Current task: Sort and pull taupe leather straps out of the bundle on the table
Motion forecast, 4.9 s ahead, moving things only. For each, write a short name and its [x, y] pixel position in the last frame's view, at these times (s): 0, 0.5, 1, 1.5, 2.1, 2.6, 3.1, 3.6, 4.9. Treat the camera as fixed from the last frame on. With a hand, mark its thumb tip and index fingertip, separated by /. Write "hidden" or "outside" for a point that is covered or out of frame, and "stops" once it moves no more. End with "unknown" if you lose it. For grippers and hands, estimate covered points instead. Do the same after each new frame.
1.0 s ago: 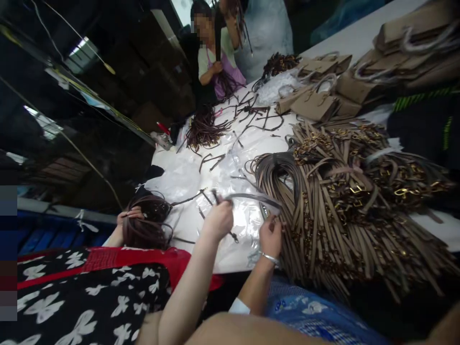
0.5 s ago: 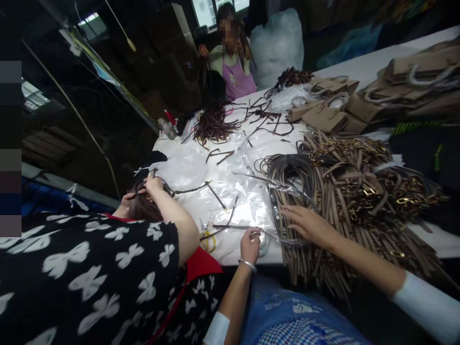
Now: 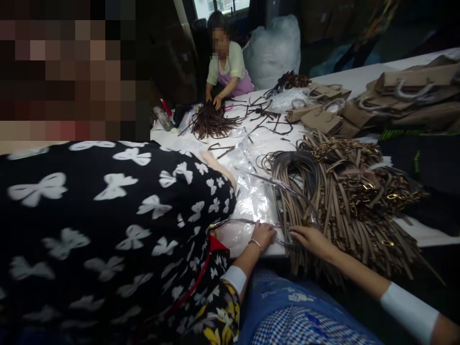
clear plastic strap sleeve: [279, 233] [314, 187] outside [328, 331] outside outside outside outside outside
left hand: [274, 239]/[279, 236] [311, 201]/[313, 199] outside [316, 339]/[331, 341] outside outside outside outside unknown
right hand: [292, 232]/[287, 231] [285, 233]/[286, 206] [397, 201]/[379, 204] outside outside/[338, 329] outside outside outside outside

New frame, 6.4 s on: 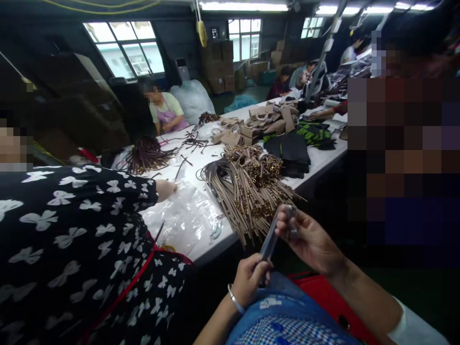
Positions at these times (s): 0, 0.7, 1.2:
clear plastic strap sleeve: [272, 240] [254, 247] [260, 263]
left hand: [268, 261]/[272, 270] [238, 234]/[241, 243] [256, 255]/[263, 249]
right hand: [289, 221]/[280, 211] [268, 258]/[273, 269] [265, 265]/[262, 282]

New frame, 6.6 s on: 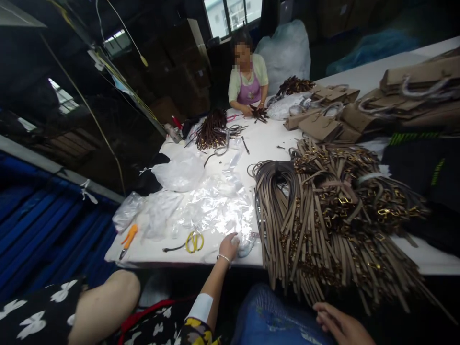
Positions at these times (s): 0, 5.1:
taupe strap bundle with black tie: [286, 218] [250, 203]
right hand: [322, 314]/[313, 311] [275, 194]/[270, 195]

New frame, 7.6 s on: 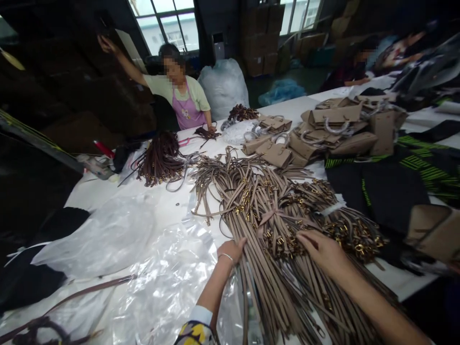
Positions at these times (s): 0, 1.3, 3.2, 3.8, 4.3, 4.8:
taupe strap bundle with black tie: [237, 209] [236, 195] stops
taupe strap bundle with pink tie: [275, 215] [275, 215] [275, 215] [281, 215] [287, 223] [292, 225]
right hand: [300, 239]/[295, 236] [289, 230]/[285, 228] [271, 252]/[253, 235] [285, 204]/[290, 207] [286, 217]/[287, 209] unknown

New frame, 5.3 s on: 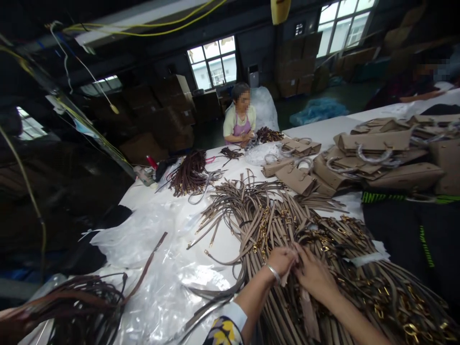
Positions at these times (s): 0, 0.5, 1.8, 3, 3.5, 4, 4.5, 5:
taupe strap bundle with pink tie: [298, 254] [289, 252] [297, 257] [243, 204] [204, 219] [209, 229] stops
single taupe leather strap: hidden hidden hidden hidden hidden [235, 246] [257, 252] [280, 288]
left hand: [300, 253]/[302, 265] [256, 225]/[266, 230] [280, 231]/[284, 234] [249, 242]/[235, 211] [201, 234]/[198, 221] [208, 240]/[209, 232] [258, 251]/[256, 250] [274, 297]/[278, 300]
right hand: [298, 264]/[294, 245] [300, 252]/[295, 246] [293, 241]/[290, 240] unknown

